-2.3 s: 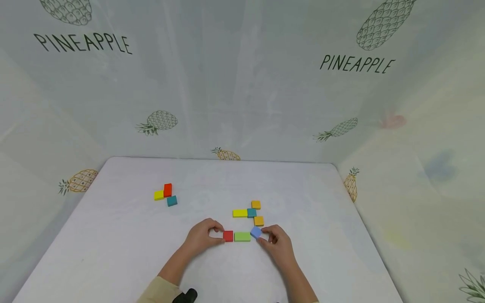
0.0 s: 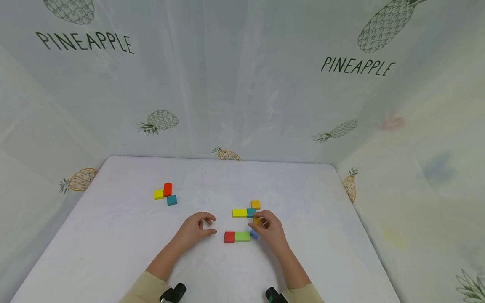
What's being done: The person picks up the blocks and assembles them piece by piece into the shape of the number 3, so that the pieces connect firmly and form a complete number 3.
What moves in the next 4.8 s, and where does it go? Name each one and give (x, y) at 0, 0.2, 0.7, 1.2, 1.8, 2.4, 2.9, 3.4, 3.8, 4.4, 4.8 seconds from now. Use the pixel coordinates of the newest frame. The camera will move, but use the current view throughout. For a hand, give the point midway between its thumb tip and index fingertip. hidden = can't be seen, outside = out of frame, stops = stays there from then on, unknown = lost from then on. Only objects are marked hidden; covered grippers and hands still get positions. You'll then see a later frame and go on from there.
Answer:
teal square block: (171, 200) (171, 200) (171, 200) (171, 200) (171, 200) (171, 200) (171, 200) (177, 201) (190, 199) (213, 195) (228, 194)
left hand: (215, 229) (203, 222) (178, 215) (167, 214) (158, 211) (155, 212) (155, 212) (162, 212) (176, 211) (201, 210) (216, 212)
right hand: (252, 225) (238, 217) (206, 211) (190, 206) (177, 204) (170, 203) (170, 203) (176, 204) (188, 201) (213, 198) (228, 196)

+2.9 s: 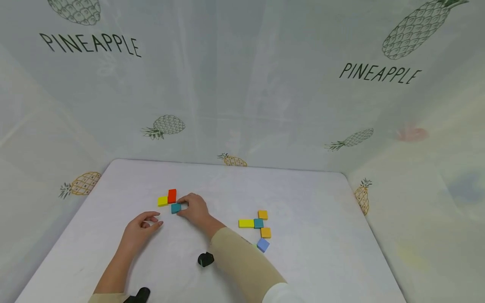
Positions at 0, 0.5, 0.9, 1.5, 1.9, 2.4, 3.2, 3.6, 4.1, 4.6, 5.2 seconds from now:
teal square block: (176, 208) (182, 209) (195, 207) (219, 205) (235, 203) (254, 202) (264, 202) stops
left hand: (159, 220) (166, 220) (181, 220) (206, 220) (222, 222) (237, 226) (243, 224) stops
right hand: (175, 211) (181, 212) (194, 209) (220, 207) (235, 205) (254, 203) (265, 204) stops

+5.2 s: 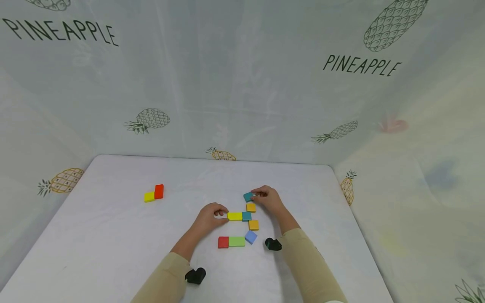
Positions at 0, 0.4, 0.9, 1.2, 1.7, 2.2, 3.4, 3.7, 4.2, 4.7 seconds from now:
left hand: (229, 219) (229, 220) (229, 220) (228, 220) (229, 220) (229, 220) (169, 201) (162, 200) (157, 199) (157, 199)

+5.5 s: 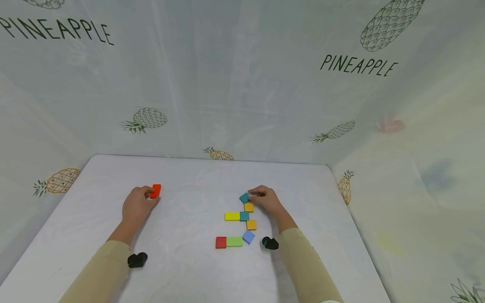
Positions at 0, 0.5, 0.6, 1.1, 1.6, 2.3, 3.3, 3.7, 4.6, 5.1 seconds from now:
orange-red rectangular block: (156, 191) (156, 191) (156, 191) (164, 191) (186, 191) (213, 193) (230, 193) stops
left hand: (153, 198) (150, 200) (151, 200) (157, 197) (179, 196) (208, 197) (226, 196) stops

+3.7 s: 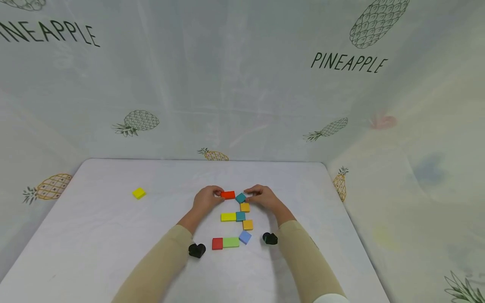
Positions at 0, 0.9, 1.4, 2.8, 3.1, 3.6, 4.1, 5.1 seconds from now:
left hand: (223, 198) (222, 197) (222, 197) (173, 193) (156, 195) (142, 198) (139, 197) (138, 195)

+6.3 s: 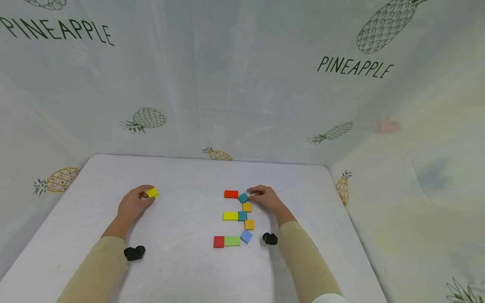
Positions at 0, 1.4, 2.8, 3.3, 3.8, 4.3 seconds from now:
yellow square block: (152, 193) (181, 191) (218, 190) stops
left hand: (150, 196) (176, 193) (215, 192) stops

